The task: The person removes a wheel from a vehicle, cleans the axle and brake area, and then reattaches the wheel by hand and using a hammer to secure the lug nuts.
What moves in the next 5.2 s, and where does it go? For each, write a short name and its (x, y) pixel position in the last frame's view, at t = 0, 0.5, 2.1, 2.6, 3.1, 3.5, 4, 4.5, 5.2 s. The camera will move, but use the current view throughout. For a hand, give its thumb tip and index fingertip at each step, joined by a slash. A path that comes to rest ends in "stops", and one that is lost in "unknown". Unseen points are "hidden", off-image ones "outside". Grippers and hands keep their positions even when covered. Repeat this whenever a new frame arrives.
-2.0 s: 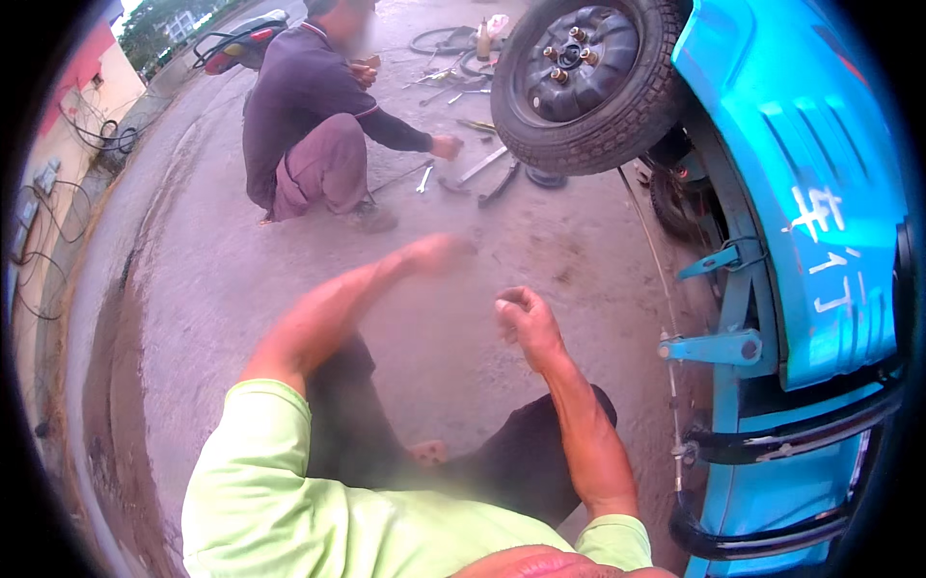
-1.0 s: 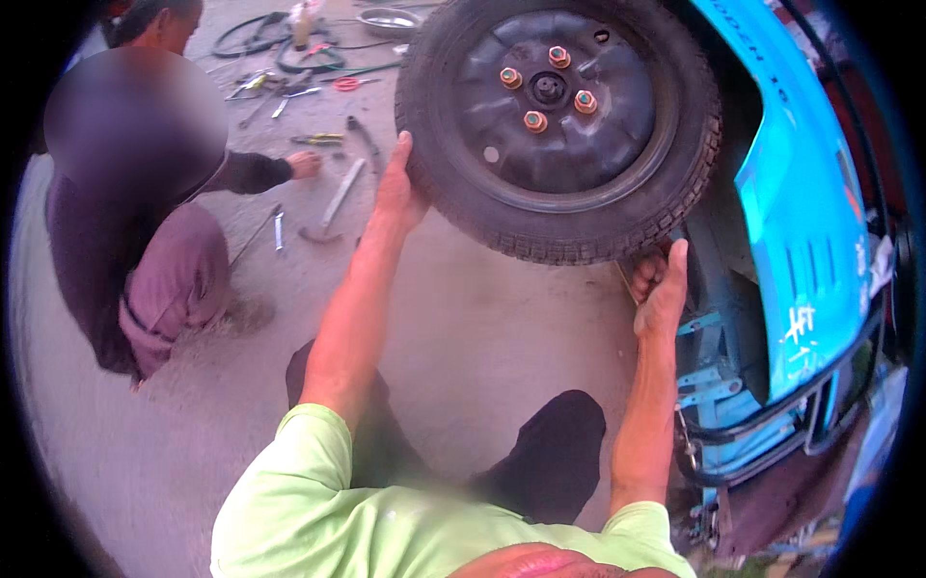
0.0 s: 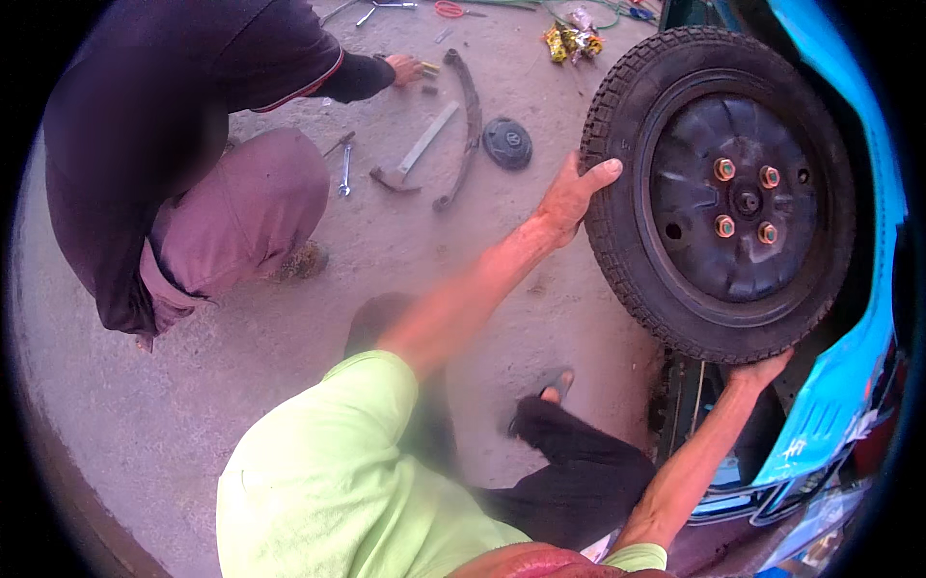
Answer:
left hand: (616, 166)/(612, 154) (613, 135)/(611, 122) (605, 36)/(614, 58) (597, 45)/(605, 65) (602, 41)/(609, 63) (607, 44)/(612, 64) (622, 40)/(615, 59) (646, 33)/(611, 29) (622, 31)/(608, 47)
right hand: (786, 331)/(781, 311) (797, 334)/(781, 301) (785, 322)/(768, 289) (789, 317)/(773, 286) (781, 322)/(768, 291) (783, 322)/(768, 291) (780, 320)/(765, 287) (738, 329)/(733, 306) (793, 315)/(779, 304)

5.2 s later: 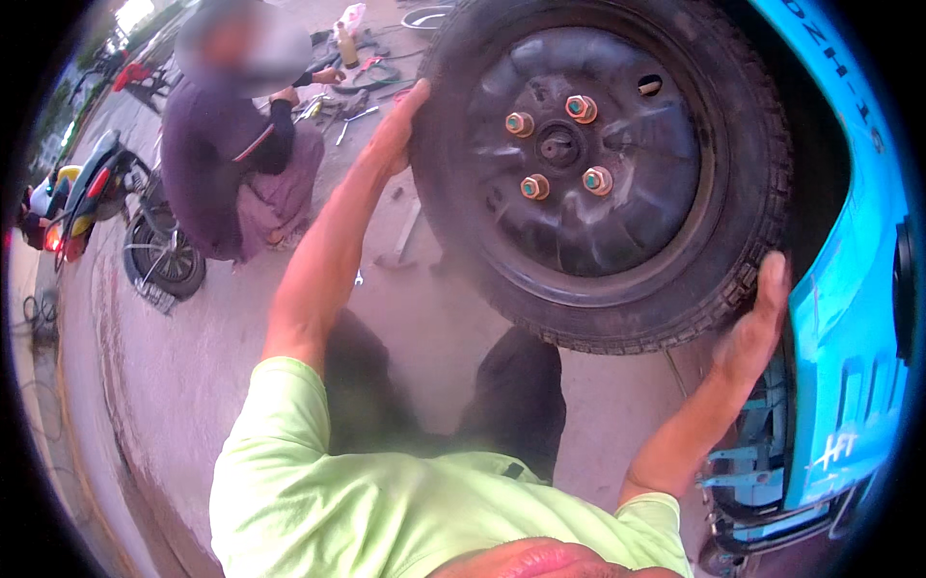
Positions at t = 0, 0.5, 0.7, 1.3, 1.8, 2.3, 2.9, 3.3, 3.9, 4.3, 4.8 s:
black wheel with tire and four lug nuts: (586, 156) (590, 155) (596, 157) (601, 163) (669, 188) (688, 188) (625, 191) (604, 173) (587, 154) stops
claw hammer with metal handle: (407, 236) (407, 236) (407, 236) (407, 236) (407, 236) (373, 204) (362, 227) (353, 247) (372, 155) (412, 161) (357, 185)
left hand: (422, 83)/(448, 93) (432, 105)/(472, 109) (441, 100)/(479, 104) (448, 97)/(482, 104) (334, 270)/(326, 264) (406, 270)/(405, 259) (404, 283)/(412, 272) (382, 260)/(383, 249) (472, 199)/(522, 158) (488, 195)/(530, 155) (389, 208)/(392, 186)
right hand: (769, 253)/(773, 244) (761, 238)/(770, 231) (764, 242)/(761, 234) (790, 273)/(786, 261) (814, 261)/(815, 264) (829, 281)/(824, 274) (785, 254)/(769, 246) (764, 247)/(765, 249) (746, 235)/(756, 237) (749, 236)/(763, 243) (750, 236)/(756, 233)

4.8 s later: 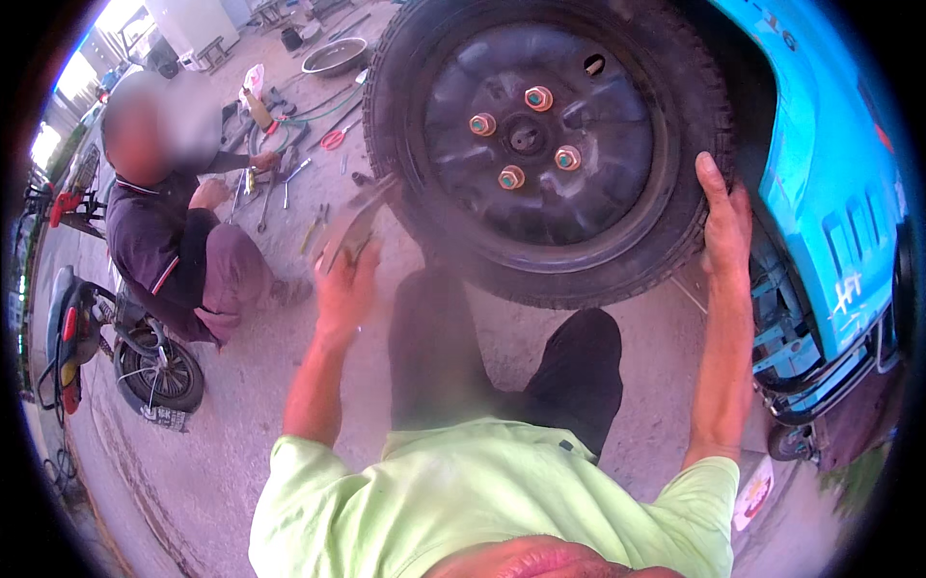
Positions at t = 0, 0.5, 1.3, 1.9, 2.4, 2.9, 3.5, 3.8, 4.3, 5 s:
black wheel with tire and four lug nuts: (538, 139) (543, 140) (543, 136) (542, 133) (545, 139) (543, 133) (555, 143) (562, 145) (557, 144) (544, 136)
claw hammer with metal handle: (352, 231) (365, 429) (365, 429) (365, 429) (365, 429) (365, 429) (365, 429) (364, 400) (364, 372) (355, 232)
left hand: (377, 246)/(371, 224) (367, 279)/(366, 277) (387, 125)/(400, 121) (376, 125)/(405, 122) (378, 88)/(407, 92) (386, 73)/(415, 79) (346, 211)/(349, 205) (375, 385)/(365, 381) (379, 384)/(376, 381) (421, 286)/(419, 268)
right hand: (707, 156)/(706, 150) (707, 160)/(711, 154) (708, 159)/(705, 150) (717, 139)/(695, 140) (708, 183)/(694, 168) (710, 188)/(697, 175) (726, 189)/(703, 176) (735, 198)/(711, 184) (731, 194)/(705, 179) (716, 185)/(695, 167)

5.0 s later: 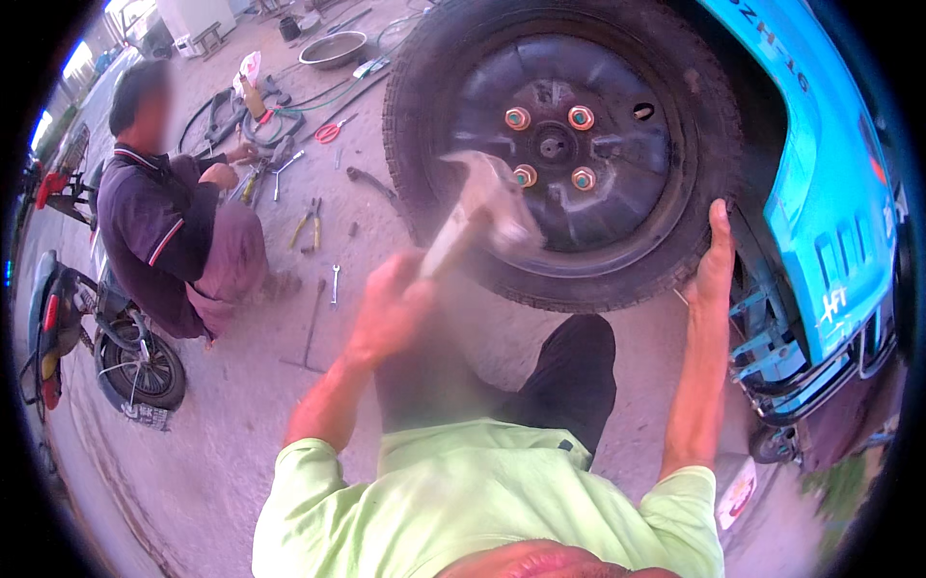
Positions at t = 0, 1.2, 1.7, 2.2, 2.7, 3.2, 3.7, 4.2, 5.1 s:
claw hammer with metal handle: (463, 224) (519, 214) (540, 208) (507, 228) (341, 360) hidden hidden hidden hidden
left hand: (433, 286)/(428, 267) (470, 248)/(455, 211) (478, 239)/(462, 217) (425, 258)/(414, 242) (343, 360)/(333, 357) (391, 113)/(423, 111) (392, 113)/(427, 108) (390, 123)/(422, 118) (374, 127)/(406, 116)
right hand: (719, 202)/(697, 183) (716, 200)/(704, 182) (715, 200)/(702, 181) (716, 201)/(700, 183) (719, 224)/(705, 212) (740, 190)/(725, 195) (735, 175)/(720, 177) (739, 167)/(724, 170) (755, 213)/(732, 196)

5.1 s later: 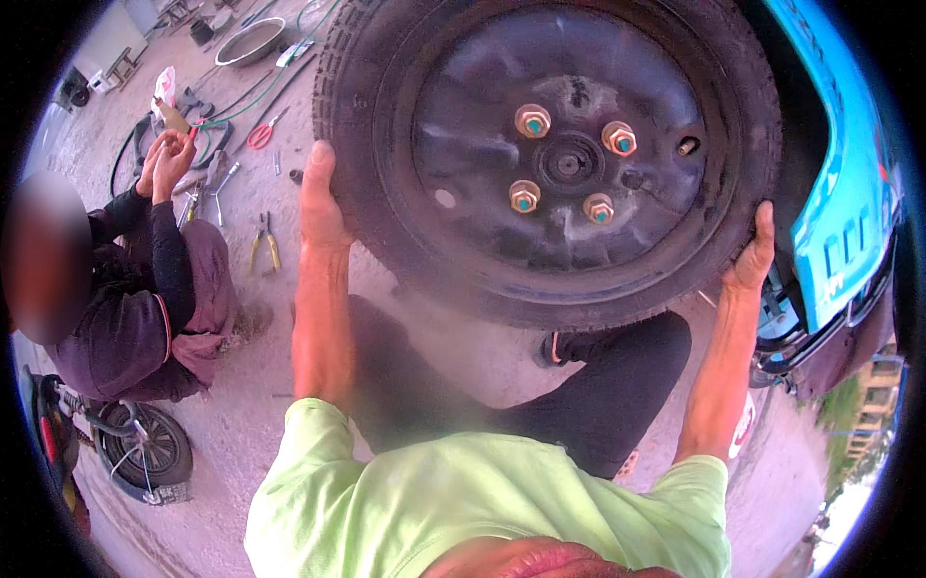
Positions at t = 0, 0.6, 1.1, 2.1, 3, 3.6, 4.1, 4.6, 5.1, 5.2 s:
black wheel with tire and four lug nuts: (557, 152) (534, 190) (472, 224) (370, 297) (416, 309) (446, 325) (458, 305) (465, 305) (455, 287) (457, 290)
left hand: (315, 148)/(351, 120) (243, 183)/(273, 155) (151, 242)/(190, 172) (295, 277)/(317, 268) (332, 275)/(348, 274) (354, 260)/(369, 259) (477, 194)/(483, 114) (503, 174)/(537, 152) (534, 187)/(540, 134) (531, 181)/(531, 128)
right hand: (766, 204)/(734, 173) (790, 235)/(759, 202) (755, 245)/(717, 215) (471, 367)/(485, 281) (510, 364)/(530, 304) (506, 379)/(519, 313) (514, 366)/(524, 302) (513, 355)/(527, 292) (508, 350)/(523, 284) (507, 350)/(523, 285)

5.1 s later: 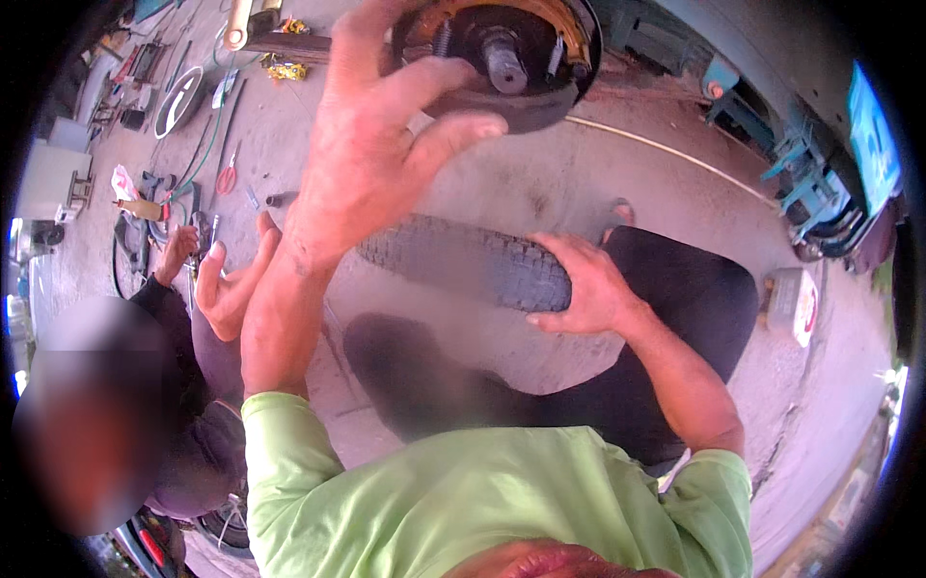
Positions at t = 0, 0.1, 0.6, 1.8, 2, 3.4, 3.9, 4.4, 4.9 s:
black wheel with tire and four lug nuts: (460, 264) (463, 267) (478, 300) (517, 320) (515, 315) (497, 297) (500, 295) (490, 287) (497, 293)
curved brake shoe: (495, 105) (510, 101) (526, 100) (484, 99) (484, 99) (499, 109) stops
left hand: (491, 129)/(469, 56) (481, 124)/(454, 54) (507, 116)/(452, 57) (480, 144)/(471, 128) (468, 166)/(459, 147) (474, 78)/(429, 86) (451, 81)/(457, 85) (470, 102)/(438, 74) (511, 139)/(381, 81)
right hand: (543, 317)/(537, 236) (541, 317)/(537, 237) (551, 337)/(535, 256) (566, 337)/(538, 272) (568, 335)/(539, 270) (578, 316)/(548, 251) (577, 314)/(548, 247) (576, 307)/(546, 242) (577, 316)/(547, 250)

